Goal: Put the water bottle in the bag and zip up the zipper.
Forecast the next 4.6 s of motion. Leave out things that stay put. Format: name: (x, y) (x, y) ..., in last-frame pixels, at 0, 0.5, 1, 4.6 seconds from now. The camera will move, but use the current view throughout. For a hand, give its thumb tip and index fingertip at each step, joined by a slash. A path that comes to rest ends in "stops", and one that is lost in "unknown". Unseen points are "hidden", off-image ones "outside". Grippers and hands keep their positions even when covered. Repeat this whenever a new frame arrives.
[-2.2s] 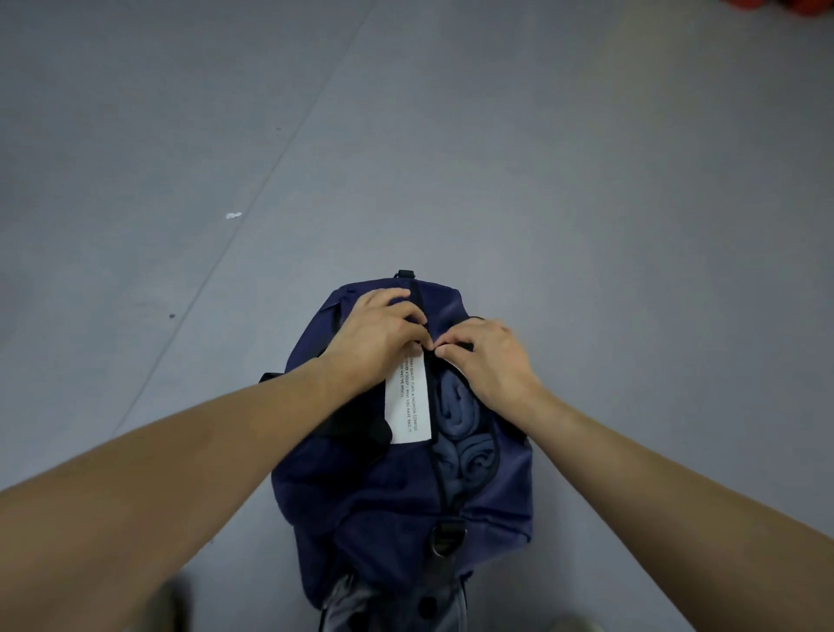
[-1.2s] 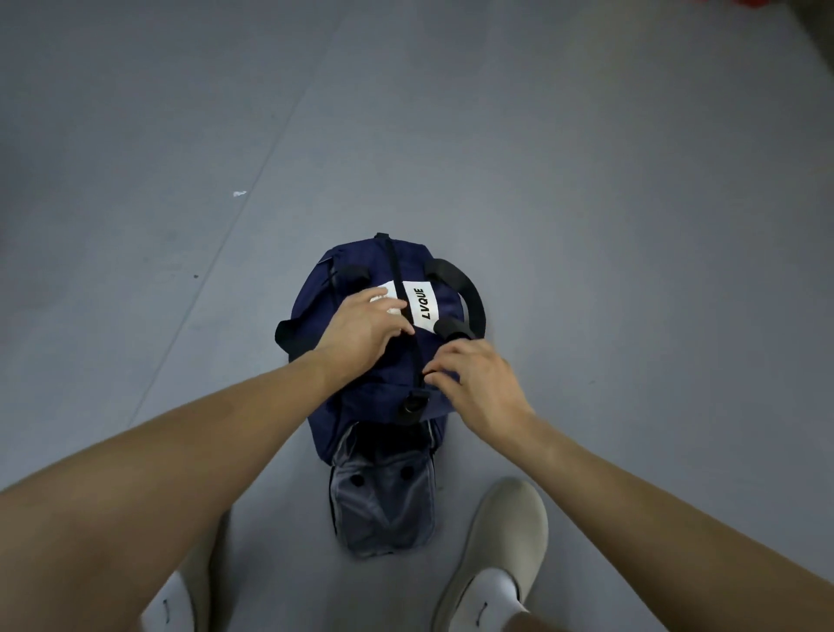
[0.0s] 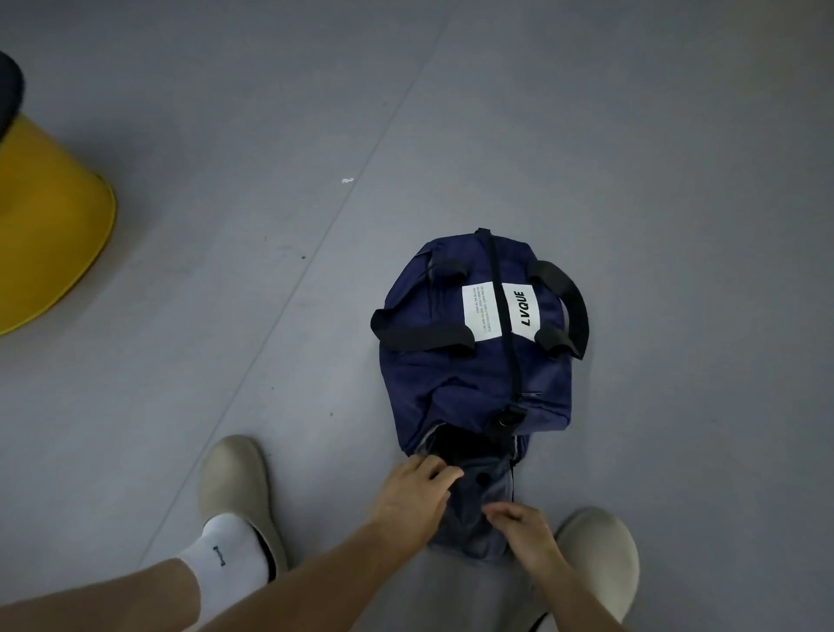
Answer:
left hand: (448, 488)/(458, 465) (493, 519)/(500, 468) (479, 454)/(520, 413) (535, 433)/(532, 433)
right hand: (489, 520)/(482, 515) (523, 472)/(508, 453) (513, 465)/(520, 450) unknown

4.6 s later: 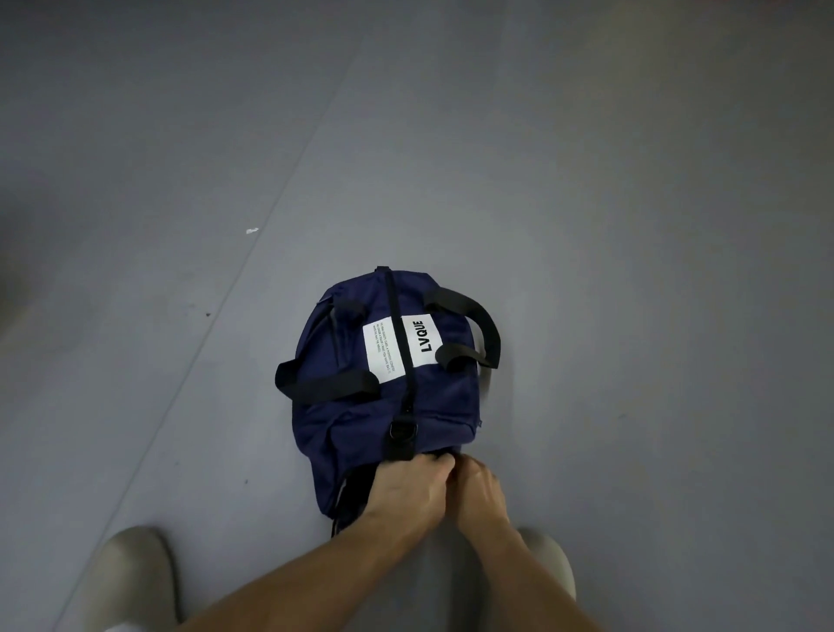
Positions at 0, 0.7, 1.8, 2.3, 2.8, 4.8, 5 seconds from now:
navy duffel bag: (387, 378) (389, 391) (372, 397) hidden hidden hidden (420, 370)
left hand: (442, 467)/(443, 467) (427, 485)/(421, 494) (365, 507)/(354, 497) unknown

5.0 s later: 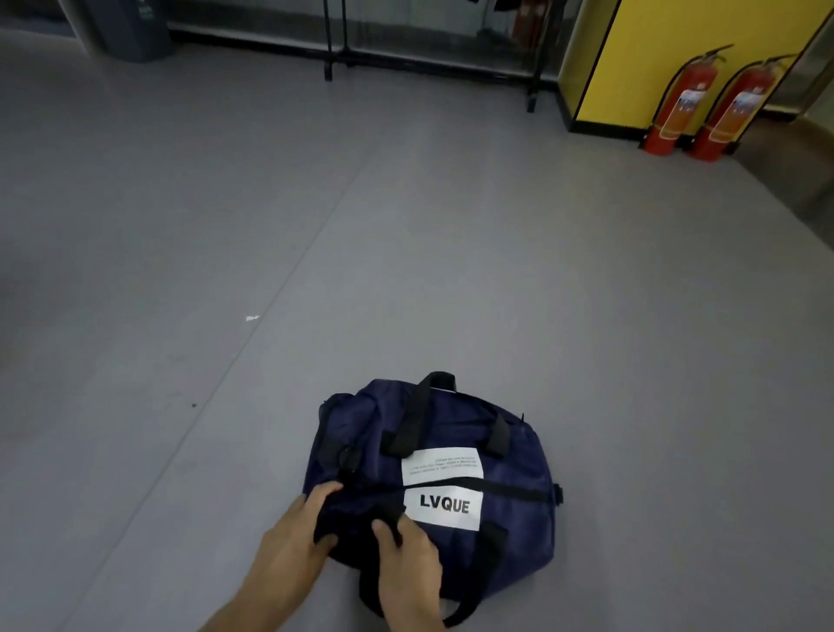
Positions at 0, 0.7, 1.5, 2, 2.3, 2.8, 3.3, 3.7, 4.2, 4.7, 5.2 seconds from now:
navy duffel bag: (433, 489) (434, 485) (433, 491) (427, 484) (426, 491) (413, 464) (412, 414) (411, 399) (411, 400) (410, 400) (401, 404)
left hand: (330, 544)/(341, 491) (336, 501)/(344, 487) (344, 523)/(350, 506) (317, 502)/(321, 485) (362, 524)/(297, 519) (407, 498)/(341, 485) (409, 575)/(402, 524) (393, 489)/(394, 487) (384, 464)/(389, 462) (393, 506)/(384, 489) (341, 497)/(336, 495)
right hand: (377, 517)/(382, 517) (385, 518)/(397, 529) (350, 540)/(355, 548) (423, 576)/(435, 591) (476, 458)/(472, 465) (506, 533)/(510, 492) (466, 540)/(442, 531) (422, 532)/(422, 501) (377, 521)/(405, 514) (401, 511)/(399, 512) (475, 507)/(473, 511)

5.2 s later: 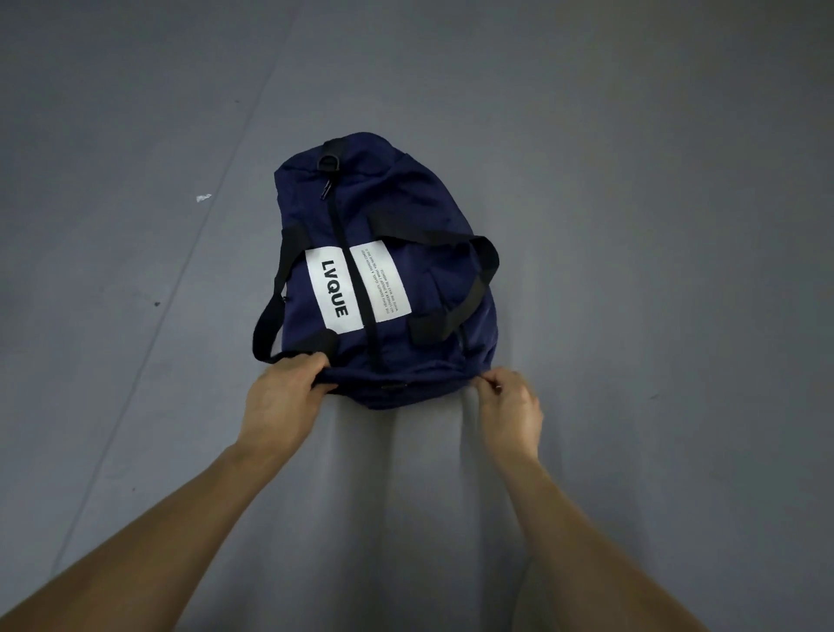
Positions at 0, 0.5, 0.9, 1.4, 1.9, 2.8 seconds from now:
navy duffel bag: (383, 274) (350, 273) (347, 281) (314, 302) (325, 303) (345, 325)
left hand: (326, 383)/(319, 382) (397, 361)/(399, 392) (358, 390)/(359, 388) (287, 430)/(282, 415) (279, 428)/(281, 412) (295, 430)/(292, 425)
right hand: (481, 379)/(478, 383) (432, 304)/(457, 301) (396, 349)/(400, 318) (309, 420)/(313, 420) (345, 378)/(354, 378) (402, 321)/(447, 327)

